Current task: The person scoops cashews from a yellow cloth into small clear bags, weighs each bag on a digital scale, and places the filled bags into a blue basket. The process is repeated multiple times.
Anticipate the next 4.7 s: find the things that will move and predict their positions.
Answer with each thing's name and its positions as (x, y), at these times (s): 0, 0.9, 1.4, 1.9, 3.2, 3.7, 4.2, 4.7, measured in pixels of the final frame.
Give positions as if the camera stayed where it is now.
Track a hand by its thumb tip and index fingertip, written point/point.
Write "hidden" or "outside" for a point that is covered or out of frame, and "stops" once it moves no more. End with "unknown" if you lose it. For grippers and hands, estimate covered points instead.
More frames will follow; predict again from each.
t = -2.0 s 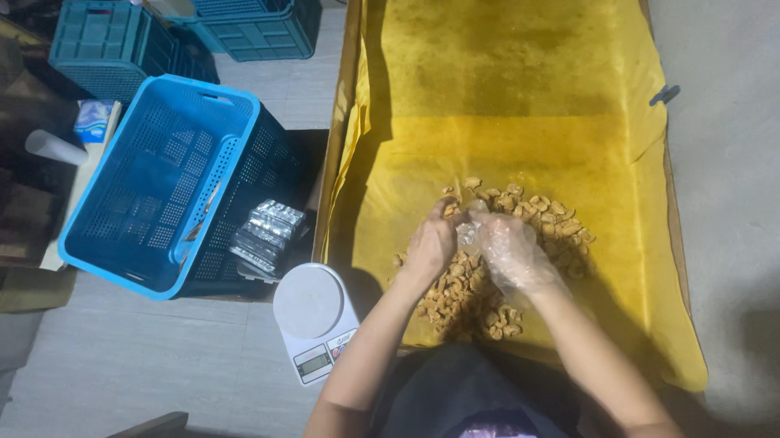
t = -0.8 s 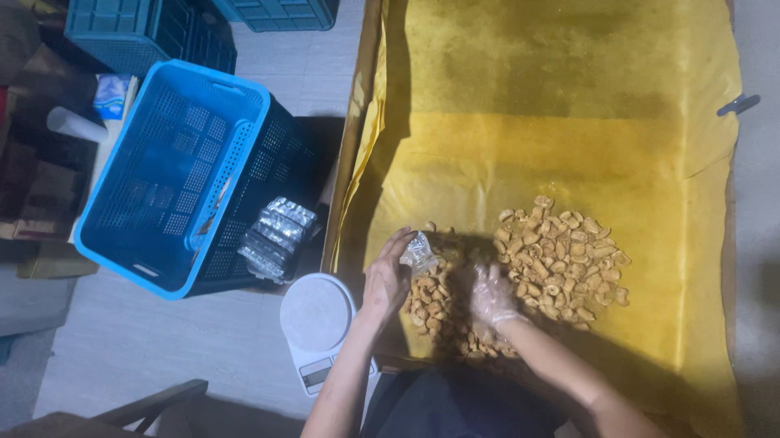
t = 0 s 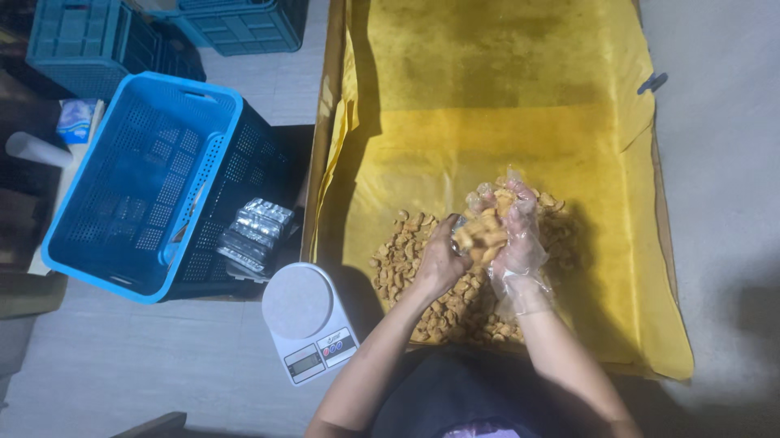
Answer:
clear plastic pouch: (464, 238) (428, 240) (416, 243) (444, 244) (474, 235) (469, 239) (480, 240) (456, 237)
handful of cashews: hidden hidden hidden hidden hidden (490, 301) (500, 231) hidden
left hand: (465, 257)/(451, 217) (412, 255)/(414, 223) (399, 256)/(399, 226) (435, 257)/(439, 216) (456, 246)/(464, 218) (450, 258)/(464, 222) (466, 260)/(477, 220) (443, 249)/(455, 221)
right hand: (512, 213)/(510, 186) (470, 283)/(508, 255) (456, 316)/(458, 292) (493, 271)/(490, 261) (514, 308)/(532, 284) (484, 298)/(485, 284) (506, 239)/(508, 210) (519, 262)/(527, 234)

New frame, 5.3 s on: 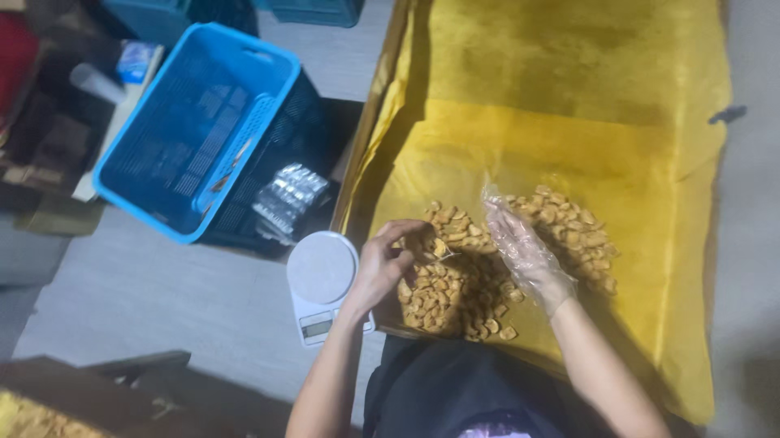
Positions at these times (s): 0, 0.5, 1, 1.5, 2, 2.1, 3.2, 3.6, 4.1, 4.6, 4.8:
clear plastic pouch: (430, 249) (271, 273) (244, 274) (244, 274) (244, 274) (257, 271) (415, 186) (388, 161) (379, 182) (375, 185) (370, 189)
few cashew pieces: hidden hidden hidden hidden hidden hidden hidden hidden hidden (409, 189) (373, 184)
left hand: (410, 258)/(424, 229) (246, 277)/(240, 245) (384, 280)/(375, 247) (436, 273)/(438, 259) (282, 287)/(247, 241) (272, 281)/(248, 239) (397, 187)/(384, 161) (380, 168)/(374, 165) (378, 198)/(374, 189) (377, 209)/(372, 180) (378, 207)/(373, 179)
right hand: (491, 229)/(493, 206) (383, 266)/(379, 234) (387, 276)/(373, 252) (377, 281)/(363, 249) (388, 259)/(388, 244) (387, 260)/(388, 245) (453, 214)/(435, 199) (480, 200)/(480, 188) (436, 221)/(434, 214) (413, 201)/(407, 185) (385, 190)/(372, 172)

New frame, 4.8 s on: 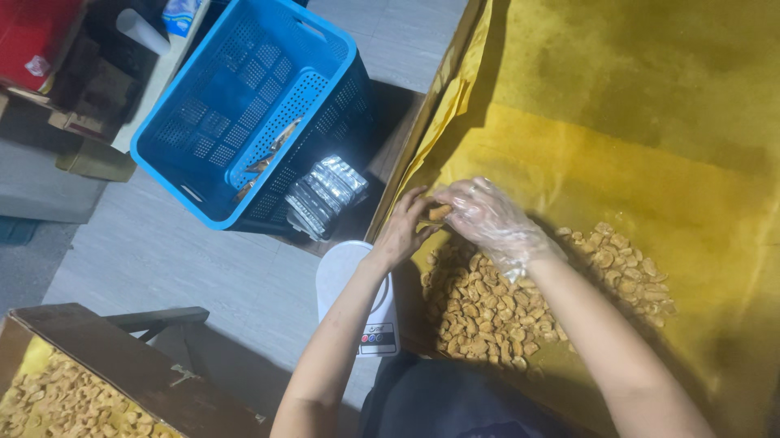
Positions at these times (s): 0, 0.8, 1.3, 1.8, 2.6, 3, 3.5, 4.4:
clear plastic pouch: (436, 218) (461, 234) (515, 398) (517, 418) (504, 396) (485, 382) (402, 333) (284, 130)
left hand: (438, 232)/(436, 200) (446, 201)/(439, 203) (515, 315)/(507, 308) (516, 333)/(506, 319) (489, 320)/(477, 300) (437, 305)/(416, 299) (363, 275)/(381, 254) (268, 115)/(269, 94)
right hand: (453, 221)/(441, 197) (507, 213)/(500, 186) (564, 319)/(525, 296) (530, 339)/(512, 312) (541, 318)/(527, 308) (512, 311)/(498, 301) (400, 281)/(389, 258) (281, 97)/(271, 88)

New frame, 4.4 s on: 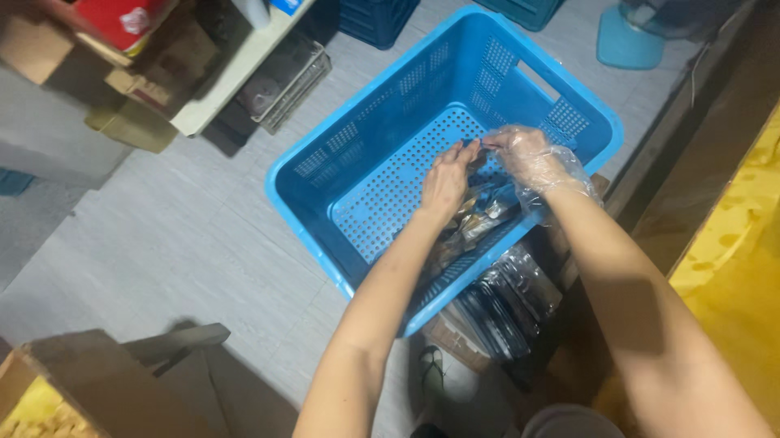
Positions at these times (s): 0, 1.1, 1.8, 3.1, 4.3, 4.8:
clear plastic pouch: hidden hidden hidden (464, 321) outside outside
left hand: (463, 168)/(474, 142) (425, 192)/(402, 191) (509, 266)/(495, 273) (465, 318)/(449, 318) outside outside
right hand: (495, 153)/(485, 139) (520, 169)/(498, 150) (539, 278)/(524, 265) (469, 317)/(476, 327) outside outside

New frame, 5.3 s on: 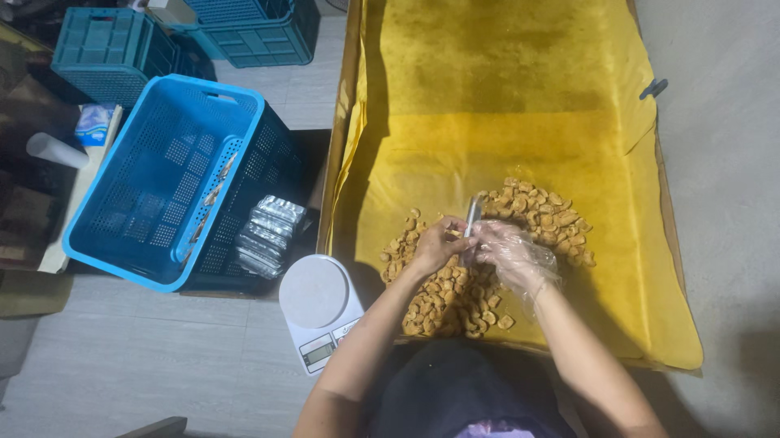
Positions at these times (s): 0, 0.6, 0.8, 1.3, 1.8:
left hand: (476, 242)/(466, 229) (470, 242)/(471, 231) (472, 242)/(469, 231) (467, 237)/(469, 225) (462, 230)/(462, 215)

